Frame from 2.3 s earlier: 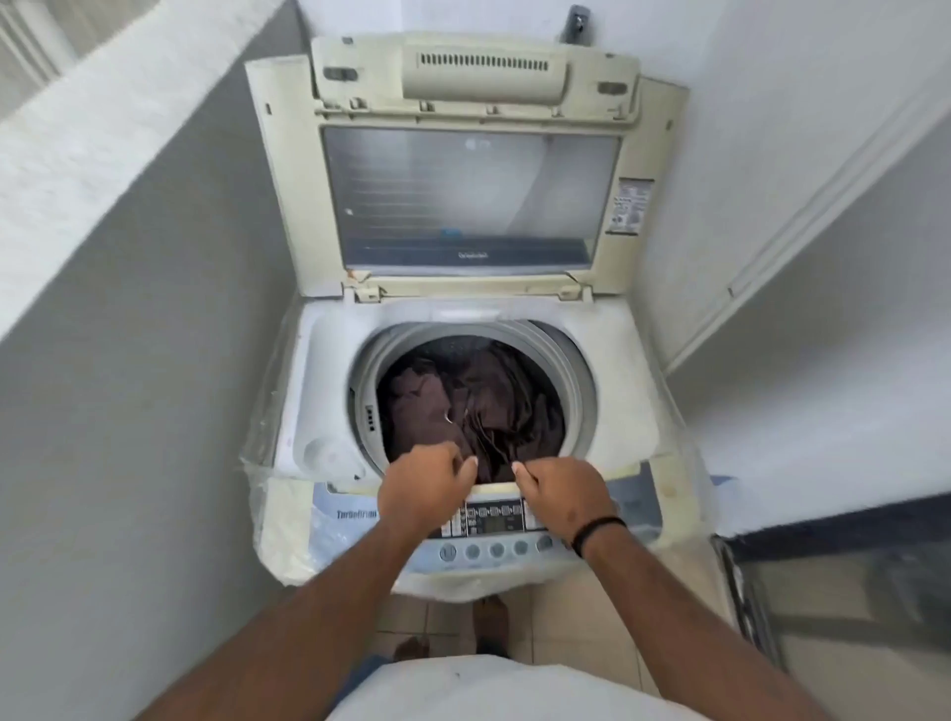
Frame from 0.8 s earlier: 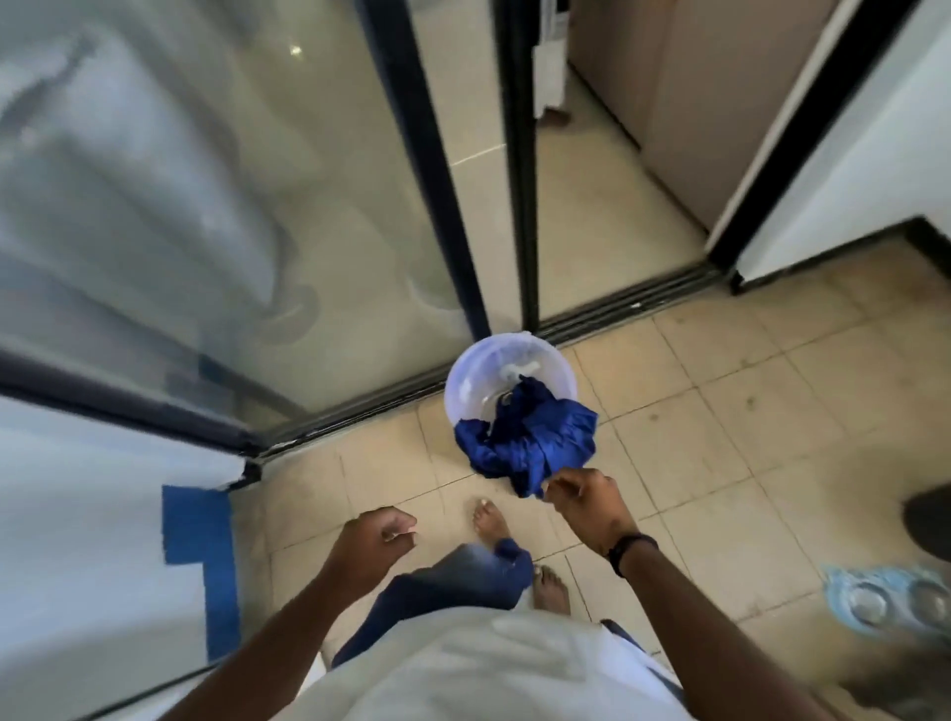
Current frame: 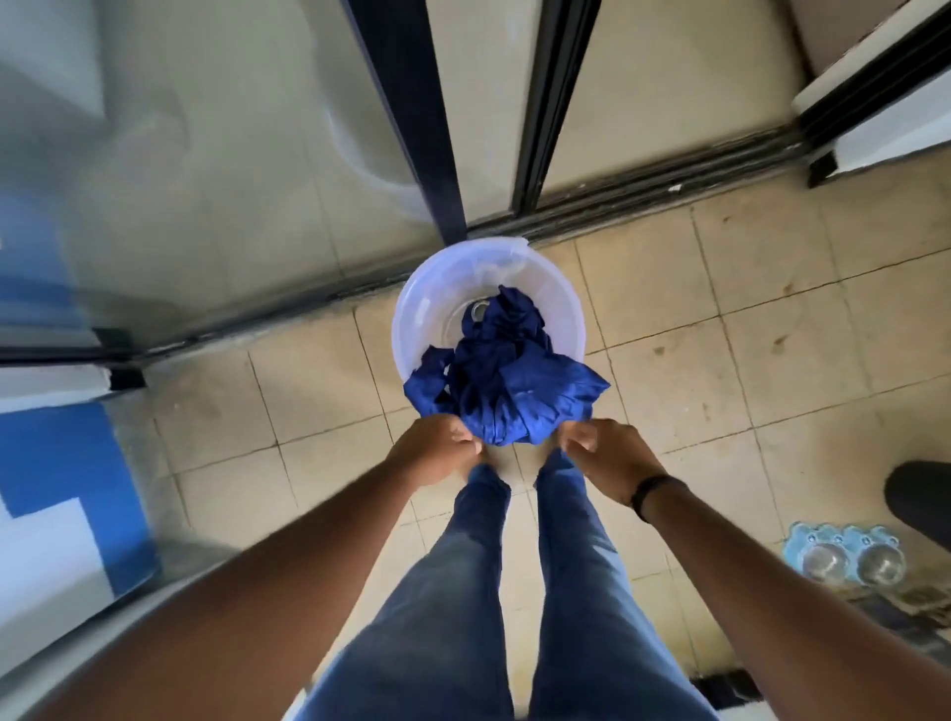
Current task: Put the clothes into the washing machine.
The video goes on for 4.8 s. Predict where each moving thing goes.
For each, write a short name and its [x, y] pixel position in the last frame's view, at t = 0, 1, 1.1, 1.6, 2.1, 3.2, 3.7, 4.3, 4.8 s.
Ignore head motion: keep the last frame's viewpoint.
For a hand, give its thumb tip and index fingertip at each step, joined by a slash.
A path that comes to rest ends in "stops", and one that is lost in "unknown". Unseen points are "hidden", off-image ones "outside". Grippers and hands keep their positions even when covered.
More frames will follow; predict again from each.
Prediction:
blue curtain with metal eyelets: [505, 375] [507, 377] [507, 383] [492, 384] [448, 393] [420, 506] [393, 614] outside outside
left hand: [474, 450]/[463, 452] [498, 375]/[478, 390] [486, 386]/[473, 393] [530, 437]/[512, 459] [426, 462]/[426, 453] unknown
right hand: [576, 445]/[577, 460] [499, 437]/[491, 449] [482, 442]/[476, 456] [525, 357]/[484, 328] [437, 407]/[408, 393] [446, 496]/[432, 479] outside outside outside

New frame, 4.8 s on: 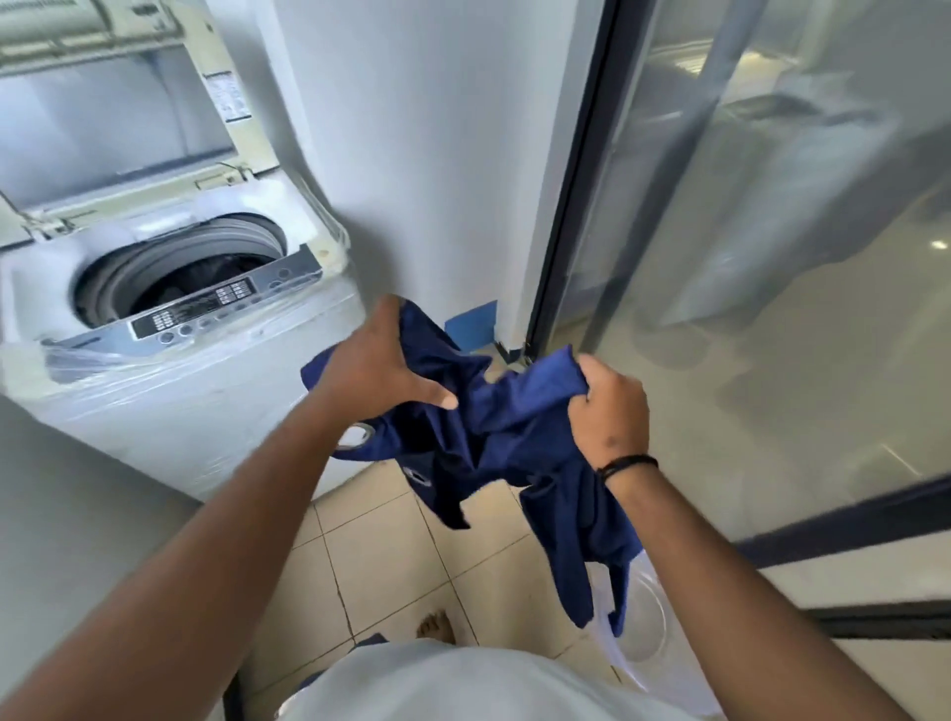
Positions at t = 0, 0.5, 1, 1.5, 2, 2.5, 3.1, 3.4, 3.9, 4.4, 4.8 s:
blue curtain with metal eyelets: [490, 434] [421, 388] [400, 331] [389, 269] [320, 180] [254, 173] [199, 234] [224, 280] [201, 281] [216, 281] [200, 269]
left hand: [456, 399]/[408, 319] [401, 335]/[405, 330] [359, 260]/[376, 230] [357, 230]/[313, 160] [259, 138]/[273, 125] [124, 18]/outside [112, 192]/[98, 187] [177, 272]/[173, 219] [129, 256]/[136, 241] [134, 331]/[155, 275] [112, 277]/[112, 267]
right hand: [596, 402]/[576, 373] [436, 359]/[458, 267] [451, 389]/[463, 397] [438, 204]/[433, 215] [319, 186]/[343, 97] [308, 238]/[313, 189] [166, 142]/[130, 90] [205, 270]/[228, 251] [163, 277]/[167, 223] [222, 304]/[219, 307] [172, 247]/[168, 252]

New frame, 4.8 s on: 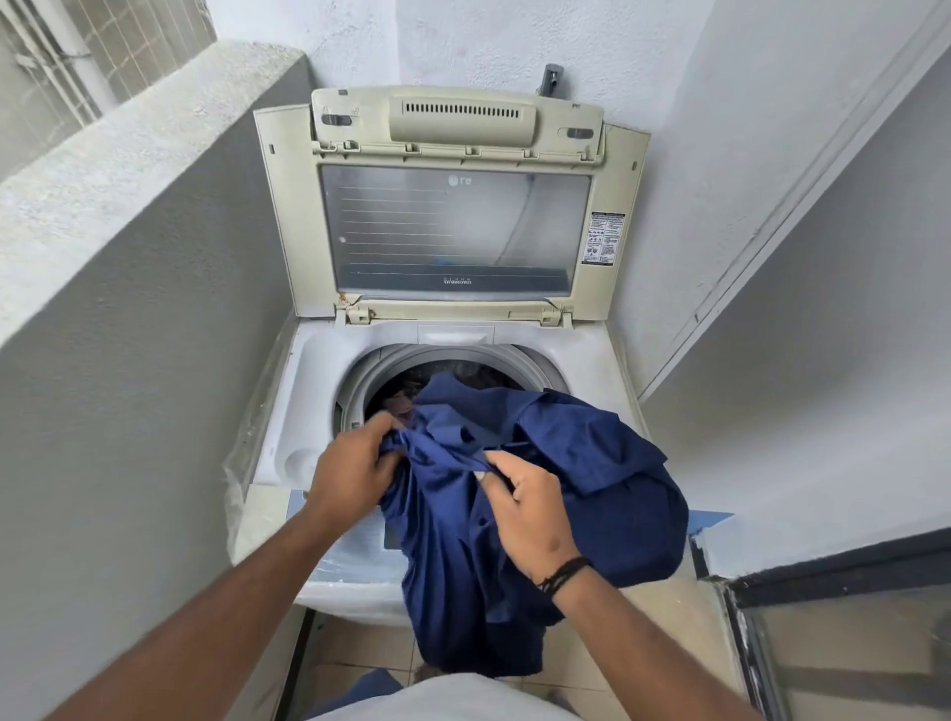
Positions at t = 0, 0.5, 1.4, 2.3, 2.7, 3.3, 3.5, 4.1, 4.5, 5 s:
blue curtain with metal eyelets: [498, 505] [511, 470] [465, 426] [481, 396] [478, 391] [471, 418] [461, 418] [459, 437] [448, 439] [446, 452]
left hand: [395, 453]/[401, 443] [470, 396]/[461, 350] [394, 328]/[407, 340] [408, 406]/[414, 427] [424, 338]/[424, 324] [460, 426]/[438, 400] [433, 423]/[408, 387] [425, 459]/[435, 405] [428, 427]/[424, 389] [431, 448]/[431, 405]
right hand: [484, 472]/[474, 472] [463, 513]/[493, 499] [461, 476]/[477, 499] [497, 435]/[500, 351] [448, 464]/[451, 407] [480, 501]/[475, 506] [485, 498]/[491, 503] [472, 505]/[434, 442] [455, 531]/[433, 535] [456, 470]/[437, 412]

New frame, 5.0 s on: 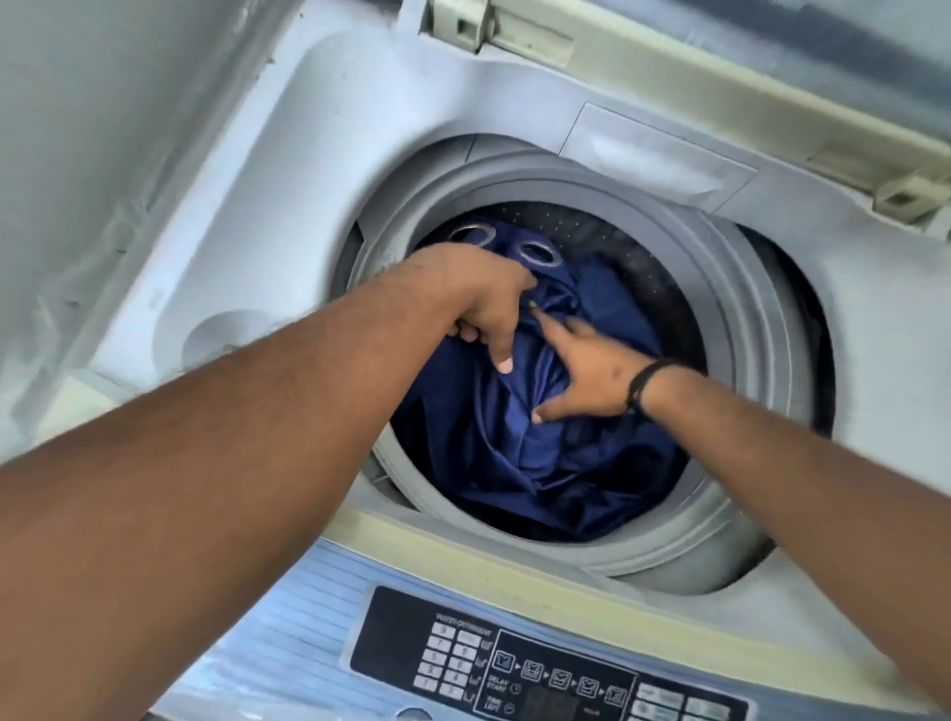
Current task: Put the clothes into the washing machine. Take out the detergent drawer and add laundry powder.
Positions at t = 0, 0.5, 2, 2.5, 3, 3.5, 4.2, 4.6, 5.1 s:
blue curtain with metal eyelets: [535, 394] [537, 373] [554, 372] [536, 392] stops
white detergent drawer: [657, 158] [657, 158] [657, 158] [657, 158] [657, 158] [654, 161] [654, 166] [649, 174] [647, 187]
left hand: [508, 371]/[529, 287] [496, 334]/[535, 276] [537, 329]/[549, 262] [597, 247]/[580, 208] [629, 144]/[611, 185] [590, 121]/[617, 177] [606, 153]/[613, 181] [602, 122]/[598, 192] [572, 168]/[579, 192]
right hand: [535, 418]/[533, 302] [511, 410]/[527, 362] [483, 421]/[485, 366] [559, 332]/[565, 279] [724, 178]/[762, 152] [731, 186]/[705, 202] [737, 176]/[707, 201] [752, 166]/[716, 202] [716, 221]/[708, 228]

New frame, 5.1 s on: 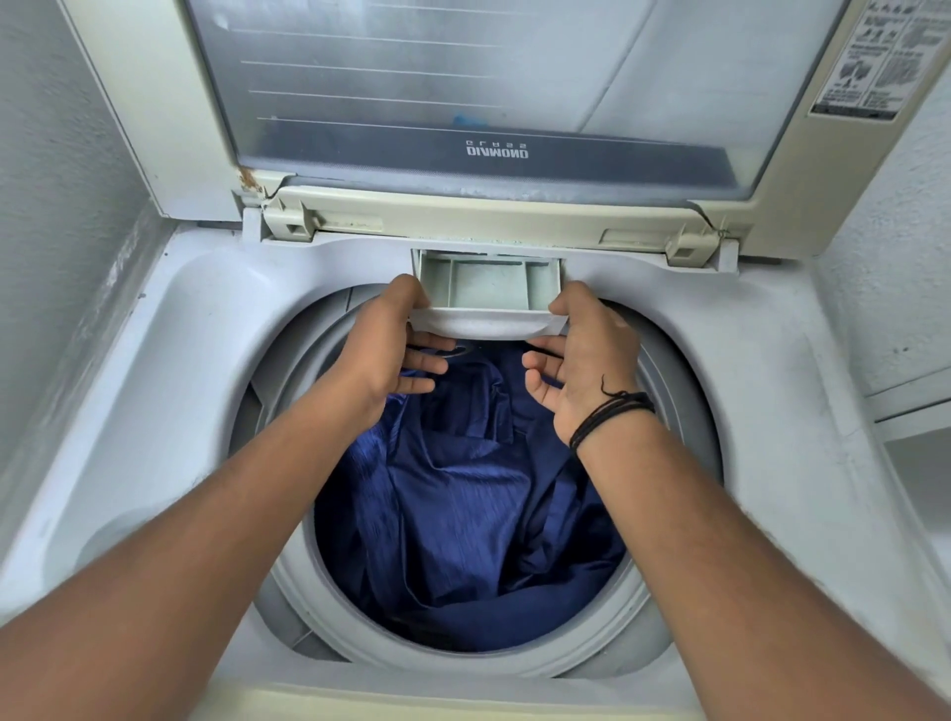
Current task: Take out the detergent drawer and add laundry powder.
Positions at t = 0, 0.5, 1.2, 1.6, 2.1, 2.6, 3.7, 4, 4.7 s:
left hand: [419, 298]/[436, 312] [418, 292]/[412, 310] outside/[3, 469] unknown
right hand: [548, 307]/[547, 313] [550, 316]/[549, 322] [392, 292]/[352, 384] unknown

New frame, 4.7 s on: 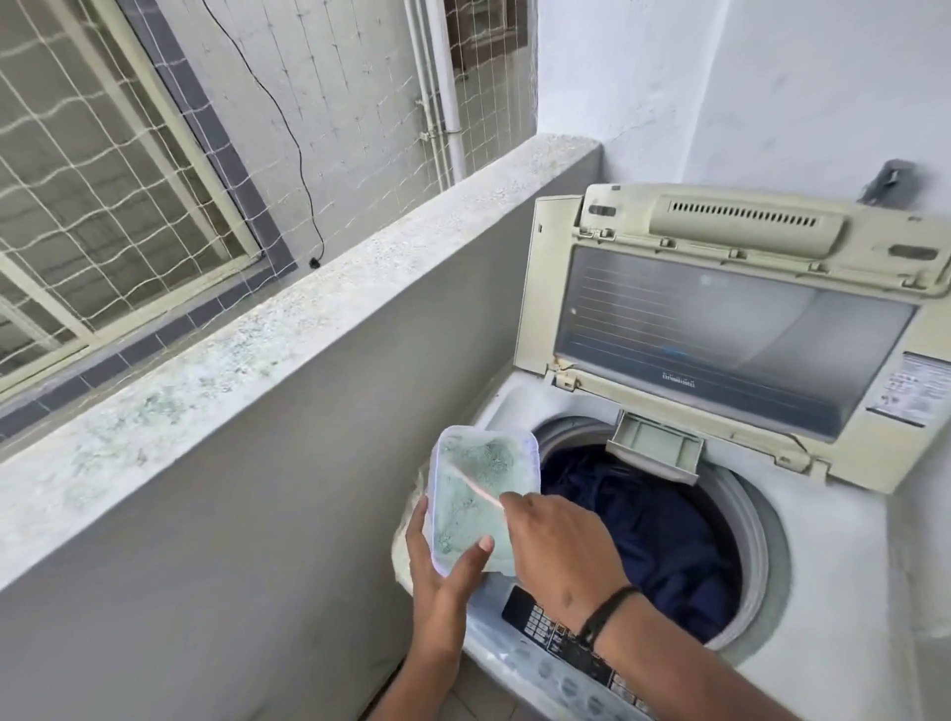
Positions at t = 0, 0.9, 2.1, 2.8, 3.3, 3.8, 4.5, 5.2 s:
clear plastic tub of laundry powder: [481, 498] [505, 505] [505, 493] [500, 496] [502, 489] [509, 455] [541, 446] [568, 446]
pink plastic spoon: [480, 491] [506, 477] [497, 512] [529, 481] [524, 498] [549, 465] [574, 462] [686, 421]
left hand: [492, 538]/[439, 491] [520, 553]/[455, 490] [488, 521]/[449, 487] [476, 515]/[446, 483] [473, 503]/[446, 478] [477, 459]/[460, 456] [509, 433]/[495, 435] [534, 423]/[518, 442]
right hand: [527, 537]/[517, 528] [538, 557]/[524, 511] [522, 538]/[503, 521] [545, 521]/[543, 515] [551, 510]/[534, 508] [597, 485]/[578, 478] [615, 480]/[598, 474] [732, 442]/[715, 436]

